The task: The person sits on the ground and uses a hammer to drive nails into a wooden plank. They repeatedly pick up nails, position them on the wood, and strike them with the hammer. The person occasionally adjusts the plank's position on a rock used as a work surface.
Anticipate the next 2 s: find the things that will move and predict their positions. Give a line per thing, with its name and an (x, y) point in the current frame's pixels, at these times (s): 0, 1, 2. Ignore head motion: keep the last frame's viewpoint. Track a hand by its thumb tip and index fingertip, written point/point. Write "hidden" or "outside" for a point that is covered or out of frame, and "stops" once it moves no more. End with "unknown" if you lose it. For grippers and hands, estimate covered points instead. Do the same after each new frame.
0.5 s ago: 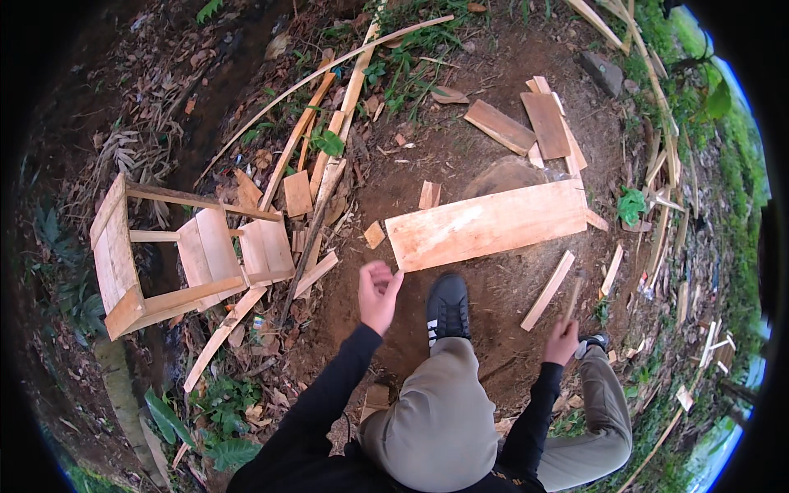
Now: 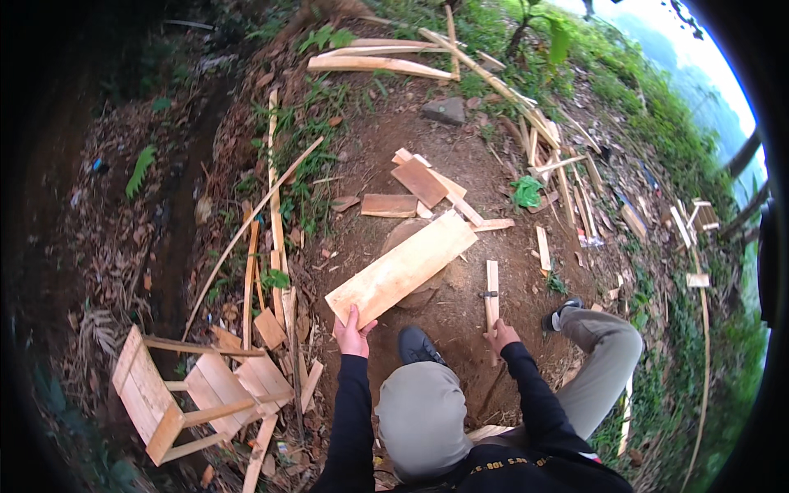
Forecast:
wide light wooden plank: (402, 269) (481, 206) (574, 249)
left hand: (354, 306)/(352, 299) (477, 292)/(482, 269) (430, 236)/(419, 211)
right hand: (487, 334)/(498, 326) (497, 236)/(495, 211) (576, 223)/(562, 237)

